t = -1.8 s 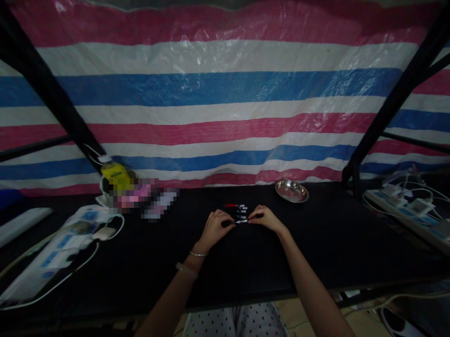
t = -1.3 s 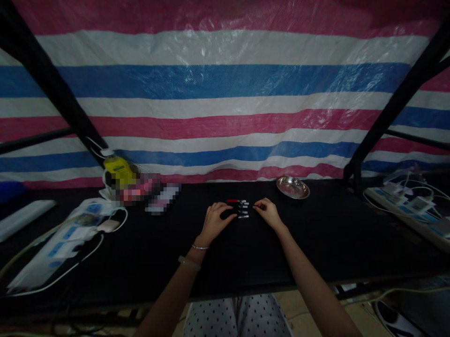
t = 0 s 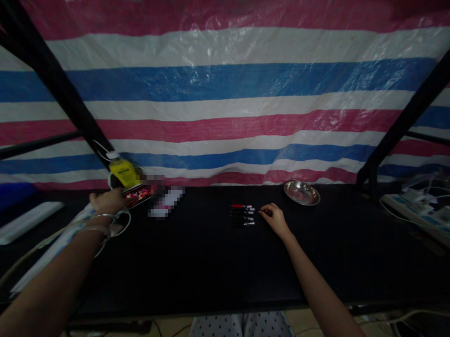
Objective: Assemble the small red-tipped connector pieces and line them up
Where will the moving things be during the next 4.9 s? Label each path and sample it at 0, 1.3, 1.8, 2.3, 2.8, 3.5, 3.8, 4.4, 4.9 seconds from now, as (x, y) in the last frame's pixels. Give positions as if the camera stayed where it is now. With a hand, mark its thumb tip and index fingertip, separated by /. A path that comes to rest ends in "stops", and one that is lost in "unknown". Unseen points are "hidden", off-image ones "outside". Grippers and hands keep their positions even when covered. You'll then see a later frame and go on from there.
black pen with white label: (244, 219) (244, 219) (244, 219) (244, 219) (244, 213) (263, 201) (264, 193) (247, 213) (247, 217)
right hand: (259, 210)/(260, 211) (259, 210)/(260, 211) (259, 210)/(259, 210) (260, 211)/(258, 210) (253, 216)/(253, 212) (262, 203)/(260, 199) (264, 200)/(260, 199) (252, 214)/(250, 214) (256, 227)/(260, 226)

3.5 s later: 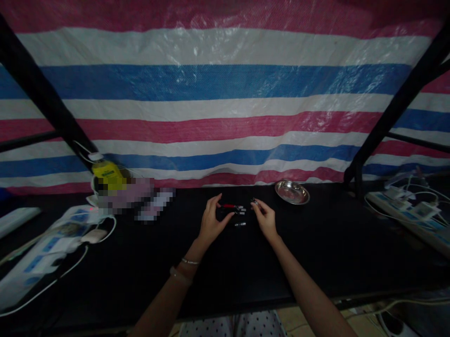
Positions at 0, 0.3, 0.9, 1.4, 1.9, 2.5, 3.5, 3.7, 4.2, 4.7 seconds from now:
black pen with white label: (254, 202) (255, 194) (238, 214) (238, 218) (236, 221) stops
black pen with white label: (238, 213) (238, 213) (238, 213) (238, 213) (238, 213) (238, 213) (238, 212) (237, 212) (237, 207) (250, 193)
left hand: (231, 212)/(222, 194) (235, 218)/(229, 197) (238, 223)/(238, 209) (238, 225)/(242, 220) (236, 230)/(233, 218) (239, 229)/(232, 221) (232, 212)/(230, 209) (227, 210)/(224, 207) (223, 206)/(221, 200) (223, 210)/(224, 195)
right hand: (253, 204)/(252, 200) (255, 201)/(251, 199) (243, 215)/(241, 215) (248, 228)/(252, 227) (248, 213)/(254, 202) (250, 215)/(250, 216) (246, 213)/(243, 209) (245, 215)/(243, 211) (246, 209)/(245, 207) (255, 202)/(254, 202)

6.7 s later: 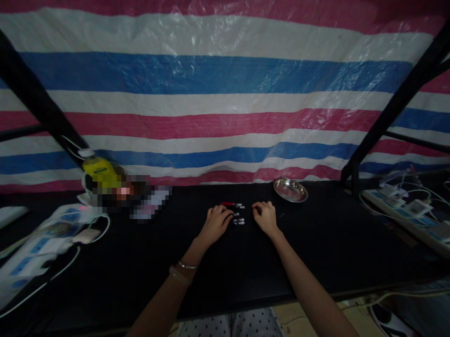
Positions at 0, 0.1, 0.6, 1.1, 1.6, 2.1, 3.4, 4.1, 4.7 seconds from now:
black pen with white label: (237, 207) (237, 207) (237, 207) (237, 207) (237, 207) (237, 208) (247, 194) (236, 206) (228, 206)
left hand: (232, 216)/(235, 214) (232, 216)/(235, 214) (232, 217)/(235, 211) (229, 215)/(235, 211) (225, 213)/(230, 213) (224, 213)/(229, 214) (229, 211)/(225, 192) (228, 211)/(234, 203) (222, 209)/(226, 205)
right hand: (255, 209)/(252, 208) (257, 208)/(253, 205) (272, 206)/(269, 200) (260, 209)/(252, 203) (269, 207)/(271, 201) (251, 207)/(249, 203) (252, 201)/(250, 202) (248, 210)/(244, 208) (256, 201)/(252, 200)

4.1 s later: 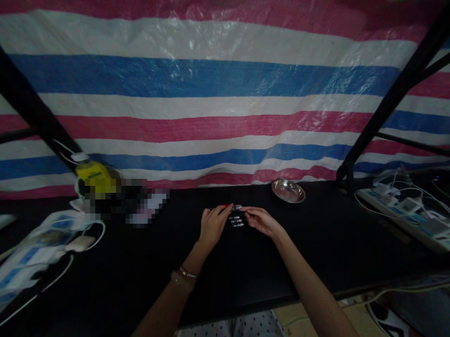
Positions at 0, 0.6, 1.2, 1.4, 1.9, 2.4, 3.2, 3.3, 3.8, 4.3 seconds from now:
red pen with white label: (231, 206) (231, 206) (231, 206) (231, 206) (231, 206) (231, 206) (244, 187) (244, 188) (231, 203) (229, 205)
left hand: (227, 213)/(233, 205) (221, 212)/(225, 208) (230, 218)/(229, 209) (235, 225)/(232, 210) (235, 225)/(235, 213) (236, 229)/(237, 213) (223, 208)/(217, 194) (222, 208)/(217, 193) (227, 211)/(224, 195) (223, 209)/(226, 204)
right hand: (247, 212)/(243, 210) (255, 202)/(251, 202) (250, 209)/(246, 208) (249, 210)/(246, 209) (250, 210)/(246, 209) (243, 208)/(241, 204) (247, 198)/(246, 196) (247, 198)/(246, 197) (236, 206)/(232, 206) (238, 205)/(234, 204)

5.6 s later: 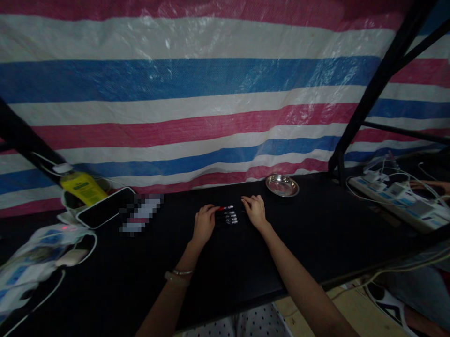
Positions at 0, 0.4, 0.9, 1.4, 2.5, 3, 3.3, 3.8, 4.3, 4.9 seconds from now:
left hand: (213, 212)/(221, 207) (213, 212)/(220, 207) (214, 211)/(220, 206) (208, 207)/(209, 215) (209, 206)/(209, 215) unknown
right hand: (243, 199)/(241, 197) (245, 201)/(241, 197) (246, 202)/(243, 201) (217, 225)/(215, 222) (160, 279)/(171, 257) (187, 230)/(189, 228) (188, 231)/(188, 230) (254, 202)/(251, 200) (251, 206)/(249, 209) (243, 213)/(244, 210)

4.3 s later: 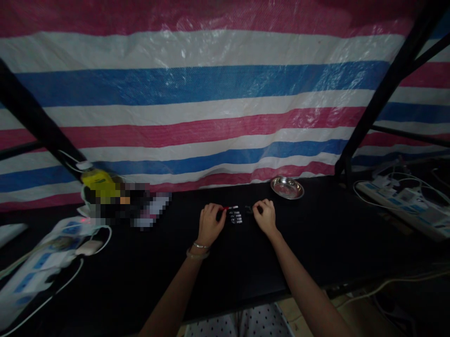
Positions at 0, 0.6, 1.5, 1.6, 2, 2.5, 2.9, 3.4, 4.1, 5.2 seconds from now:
left hand: (225, 211)/(224, 211) (235, 217)/(235, 212) (234, 217)/(236, 213) (234, 217)/(235, 213) (234, 217)/(235, 213) (234, 216)/(235, 213) (233, 216)/(235, 213) (239, 220)/(237, 210) (235, 217)/(238, 211) (231, 213)/(234, 206)
right hand: (255, 207)/(254, 209) (248, 213)/(249, 210) (246, 215)/(249, 213) (246, 215)/(249, 213) (245, 216)/(248, 214) (244, 216)/(250, 215) (244, 214)/(248, 215) (241, 210)/(242, 211) (238, 214)/(236, 215) (239, 214)/(236, 208)

